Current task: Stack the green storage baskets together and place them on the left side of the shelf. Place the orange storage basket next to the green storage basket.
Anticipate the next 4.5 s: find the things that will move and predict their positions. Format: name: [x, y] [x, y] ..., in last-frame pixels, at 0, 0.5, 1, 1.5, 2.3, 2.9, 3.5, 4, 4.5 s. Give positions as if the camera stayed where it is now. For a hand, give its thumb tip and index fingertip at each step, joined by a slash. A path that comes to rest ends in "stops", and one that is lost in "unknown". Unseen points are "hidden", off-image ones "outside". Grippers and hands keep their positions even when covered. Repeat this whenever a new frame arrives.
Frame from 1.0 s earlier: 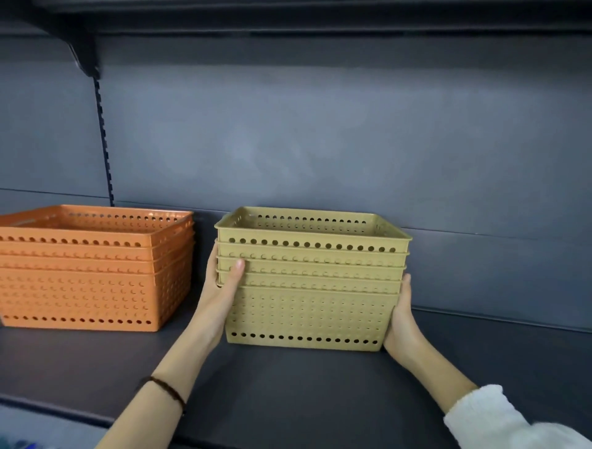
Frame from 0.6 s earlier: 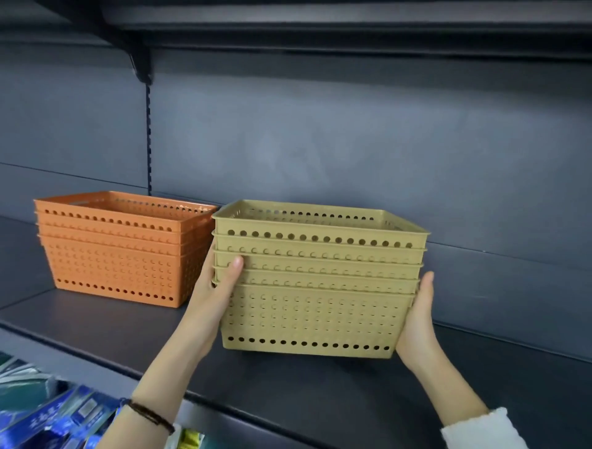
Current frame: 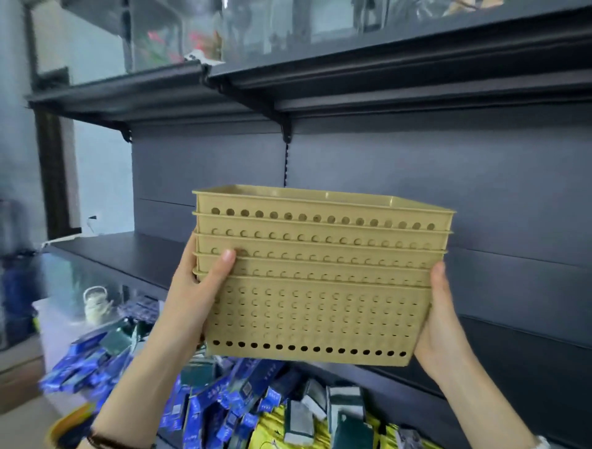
stack of green baskets: [317, 276] [146, 288] [107, 260] [83, 254] [131, 236] [151, 229] [146, 224] [138, 220] [138, 220]
left hand: [238, 251]/[223, 224] outside outside outside [70, 209]/[76, 208] [103, 210]/[107, 207] [96, 205]/[94, 194] [113, 249]/[121, 246] [151, 252]/[167, 244]
right hand: [435, 261]/[388, 251] [192, 256]/[195, 252] [136, 226]/[145, 228] [88, 220]/[104, 218] [95, 212]/[128, 205] [113, 211]/[147, 208] [130, 215]/[141, 216] [112, 251]/[133, 256] [157, 272]/[174, 266]

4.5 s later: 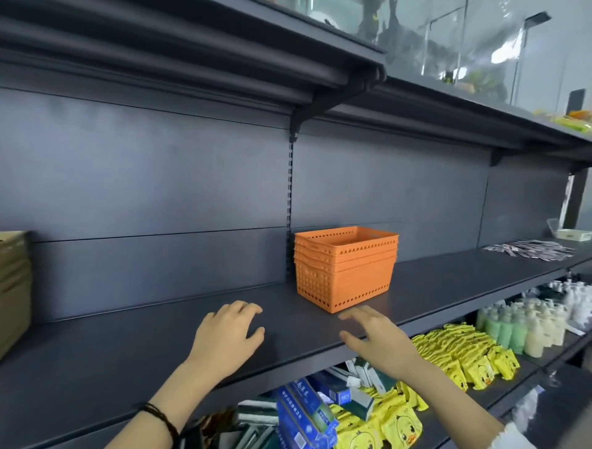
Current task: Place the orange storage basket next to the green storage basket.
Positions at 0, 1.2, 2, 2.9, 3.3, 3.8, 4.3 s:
stack of orange baskets: [345, 268] [341, 269] [332, 263] [181, 322] [146, 312] [148, 301] [160, 294]
left hand: [265, 321]/[265, 299] [373, 236]/[342, 229] [385, 241]/[343, 239] [206, 333]/[127, 315] [88, 313]/[51, 293] [45, 299]/[18, 277] [46, 289]/[21, 271]
right hand: [340, 329]/[337, 314] [420, 235]/[403, 224] [420, 229]/[396, 220] [317, 264]/[281, 244] [228, 264]/[217, 246] [180, 267]/[194, 250] [166, 265]/[179, 256]

